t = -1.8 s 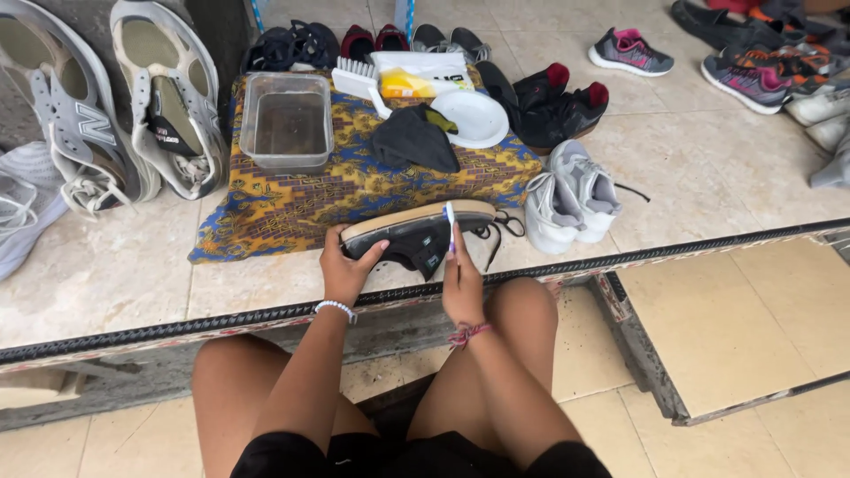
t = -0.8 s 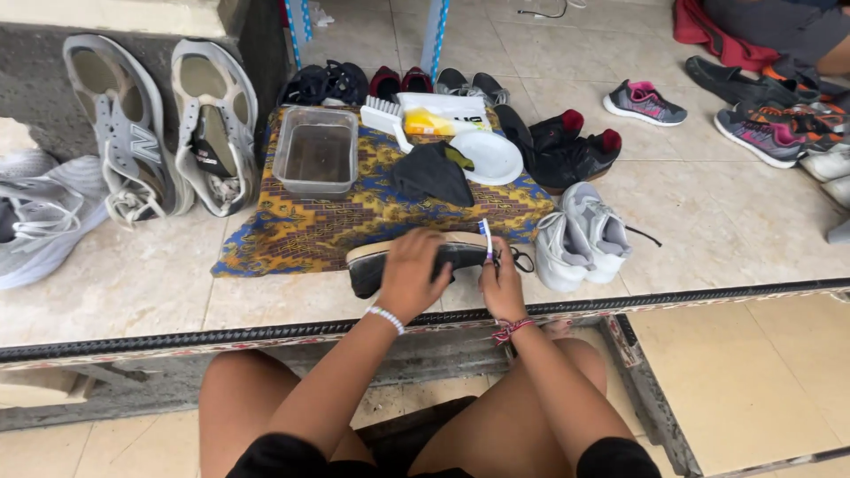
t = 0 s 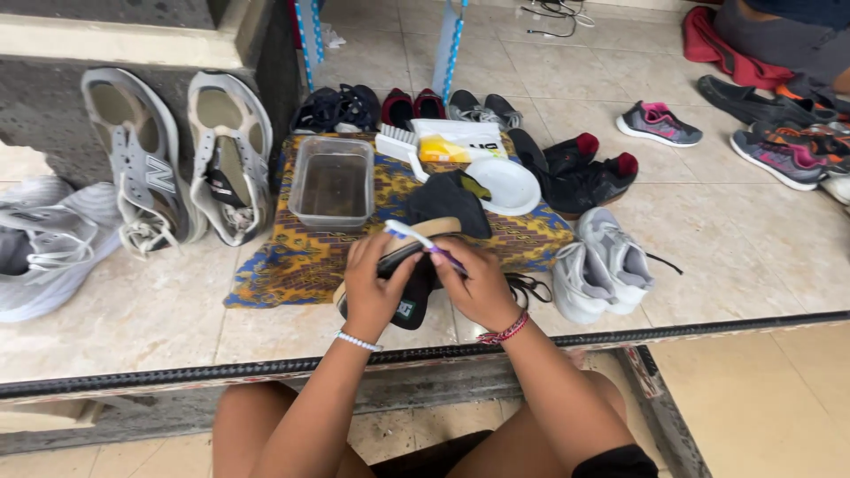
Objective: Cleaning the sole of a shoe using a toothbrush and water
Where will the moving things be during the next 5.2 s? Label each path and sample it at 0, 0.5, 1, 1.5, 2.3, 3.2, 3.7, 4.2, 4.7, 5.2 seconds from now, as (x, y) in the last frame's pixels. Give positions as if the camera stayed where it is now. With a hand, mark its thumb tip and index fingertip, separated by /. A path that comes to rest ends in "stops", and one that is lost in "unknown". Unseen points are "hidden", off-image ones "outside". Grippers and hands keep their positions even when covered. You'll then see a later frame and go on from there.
black sneaker with tan sole: (413, 272) (377, 276) (399, 272) (434, 261) (444, 269) (414, 283) (388, 287) (396, 277) (400, 279) (408, 289)
white and purple toothbrush: (428, 244) (364, 188) (379, 190) (503, 252) (503, 259) (471, 252) (360, 190) (432, 247) (458, 299) (472, 305)
left hand: (417, 257)/(396, 237) (378, 259)/(367, 228) (405, 267)/(397, 236) (443, 248)/(443, 224) (456, 244)/(466, 221) (400, 324)/(382, 308) (377, 285)/(361, 277) (389, 266)/(381, 268) (388, 265)/(378, 274) (393, 276)/(383, 281)
right hand: (434, 257)/(426, 245) (380, 188)/(369, 188) (396, 188)/(384, 185) (514, 234)/(519, 266) (485, 265)/(485, 264) (465, 262)/(486, 246) (362, 187)/(376, 197) (439, 237)/(455, 260) (466, 318)/(461, 328) (474, 326)/(469, 329)

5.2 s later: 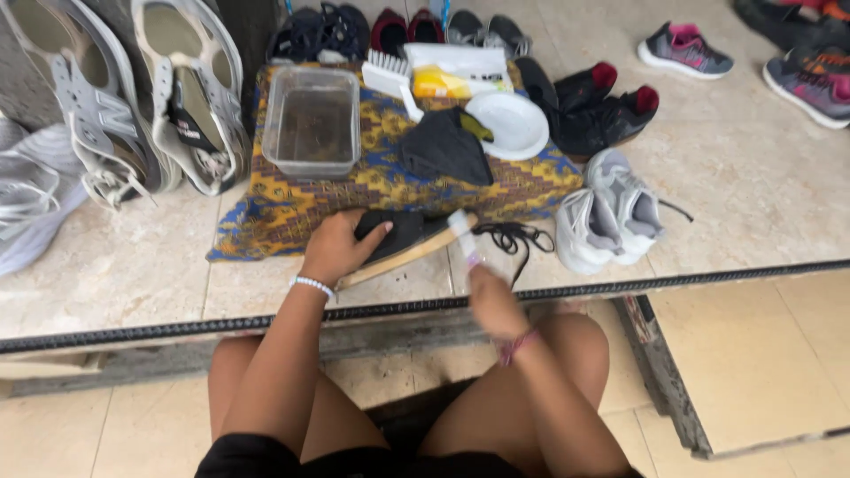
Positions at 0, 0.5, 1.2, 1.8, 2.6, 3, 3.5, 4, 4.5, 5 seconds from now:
black sneaker with tan sole: (402, 240) (442, 239) (439, 244) (442, 240) (439, 239) (442, 237) (446, 239) (446, 236) (446, 237) (440, 242)
white and purple toothbrush: (471, 256) (473, 254) (431, 293) (443, 285) (517, 250) (489, 266) (469, 268) (521, 261) (441, 289) (467, 272)
left hand: (387, 228)/(375, 232) (429, 223)/(416, 224) (418, 229)/(406, 221) (426, 229)/(407, 216) (424, 231)/(407, 224) (422, 225)/(406, 219) (428, 227)/(409, 222) (427, 228)/(407, 219) (418, 220)/(408, 221) (412, 221)/(403, 247)
right hand: (474, 278)/(468, 280) (471, 275)/(466, 288) (436, 311)/(429, 320) (447, 314)/(443, 311) (511, 261)/(524, 246) (485, 277)/(503, 241) (470, 275)/(483, 240) (517, 264)/(534, 235) (438, 295)/(436, 305) (463, 277)/(455, 289)

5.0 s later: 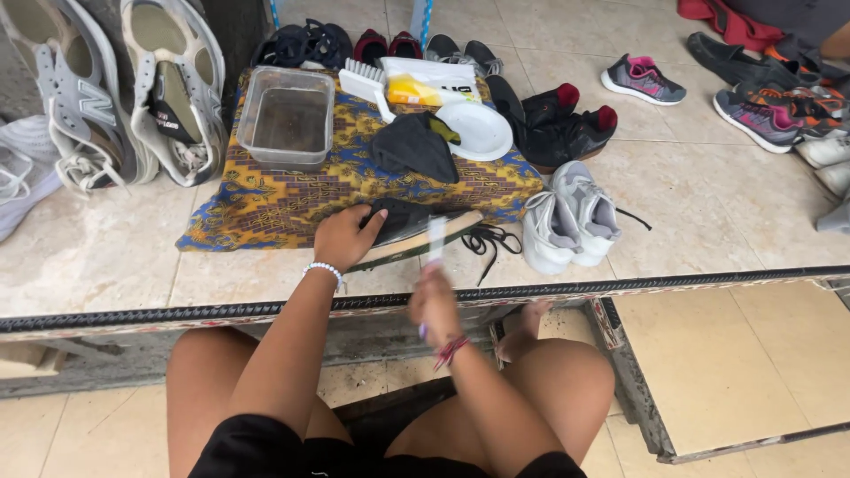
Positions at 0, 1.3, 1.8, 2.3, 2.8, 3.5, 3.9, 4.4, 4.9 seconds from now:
white and purple toothbrush: (433, 263) (401, 271) (379, 270) (384, 275) (405, 281) (408, 272) (455, 248) (375, 284) (347, 305)
left hand: (379, 210)/(370, 235) (329, 230)/(341, 218) (328, 234)/(341, 228) (344, 240)/(341, 233) (331, 249)/(333, 237) (332, 252)/(334, 242) (356, 230)/(335, 234) (336, 235)/(343, 234) (329, 231)/(333, 227)
right hand: (430, 268)/(421, 279) (402, 278)/(395, 300) (383, 280)/(375, 303) (384, 282)/(377, 309) (403, 299)/(391, 317) (408, 289)/(398, 300) (455, 261)/(466, 223) (378, 300)/(373, 265) (351, 321)/(340, 285)

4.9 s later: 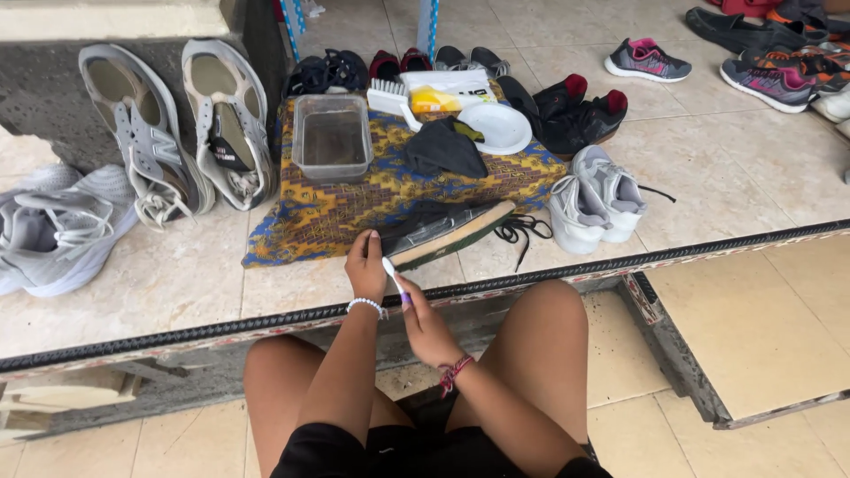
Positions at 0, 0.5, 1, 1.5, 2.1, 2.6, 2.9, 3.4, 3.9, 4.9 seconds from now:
white and purple toothbrush: (402, 292) (423, 264) (426, 258) (420, 278) (436, 259) (451, 247) (439, 261) (461, 251) (428, 275) (461, 246)
left hand: (373, 233)/(375, 230) (373, 237)/(375, 233) (374, 240)/(373, 236) (373, 239)/(372, 235) (390, 240)/(377, 236) (386, 238)/(377, 237) (377, 241)/(374, 238) (372, 242)/(375, 235) stops
right hand: (408, 305)/(394, 275) (423, 281)/(415, 247) (429, 272)/(421, 240) (424, 292)/(419, 260) (441, 269)/(431, 236) (454, 264)/(451, 230) (442, 282)/(436, 250) (462, 257)/(471, 231) (431, 291)/(423, 274) (455, 268)/(468, 235)

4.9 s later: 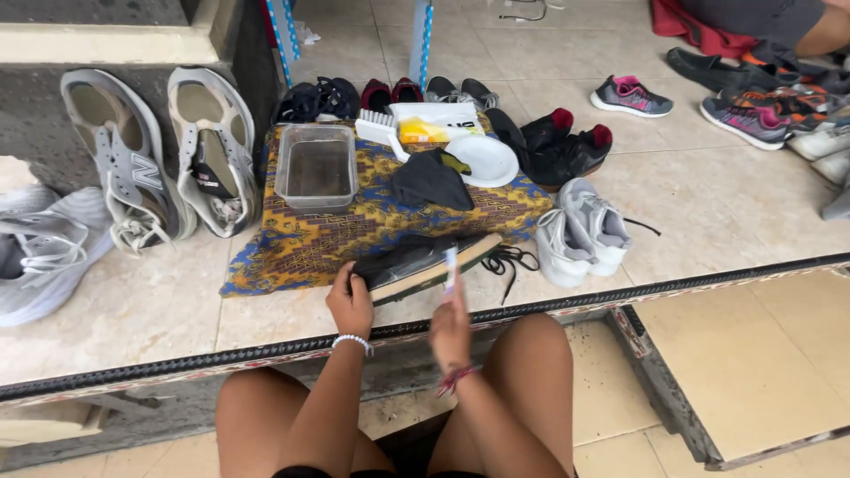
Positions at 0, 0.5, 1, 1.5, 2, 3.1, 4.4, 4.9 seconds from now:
black sneaker with tan sole: (421, 264) (419, 264) (407, 261) (412, 263) (428, 268) (439, 267) (443, 282) (439, 279)
white and purple toothbrush: (450, 283) (393, 219) (336, 174) (388, 232) (389, 303) (394, 293) (417, 316) (457, 291)
left hand: (358, 279)/(362, 266) (356, 276)/(360, 265) (351, 270)/(358, 257) (341, 276)/(350, 263) (354, 299)/(354, 278) (411, 293)/(366, 275) (418, 312)/(378, 282) (415, 309)/(377, 282)
right hand: (443, 306)/(457, 271) (398, 241)/(391, 204) (350, 178)/(336, 171) (400, 245)/(383, 223) (401, 309)/(390, 299) (405, 296)/(412, 294) (429, 326)/(435, 328) (464, 305)/(461, 312)

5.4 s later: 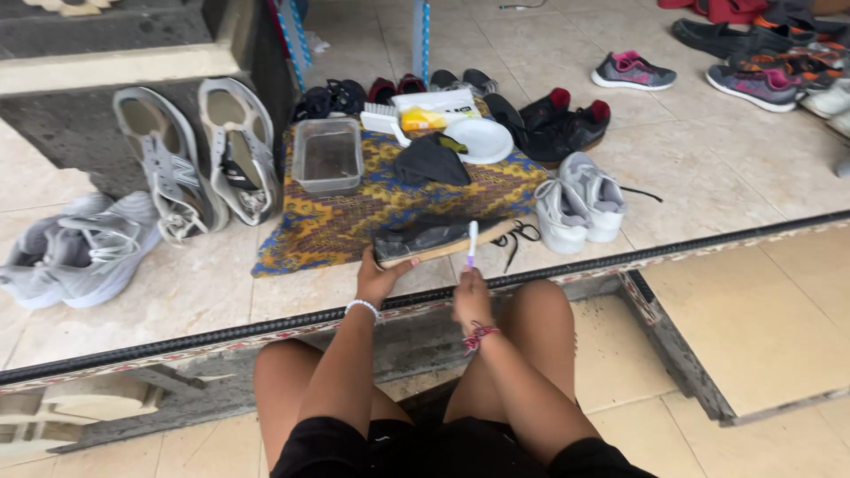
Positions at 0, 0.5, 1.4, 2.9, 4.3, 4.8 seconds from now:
black sneaker with tan sole: (438, 240) (436, 239) (444, 248) (446, 251) (425, 239) (414, 230)
white and purple toothbrush: (470, 258) (504, 262) (428, 274) (444, 274) (421, 247) (412, 204)
left hand: (418, 262)/(383, 247) (416, 263)/(378, 249) (422, 277)/(385, 248) (418, 267)/(385, 248) (397, 258)/(356, 228) (394, 221)/(369, 229)
right hand: (468, 273)/(457, 279) (503, 273)/(489, 284) (430, 288)/(426, 299) (441, 284)/(442, 292) (426, 263)/(440, 218) (426, 216)/(421, 207)

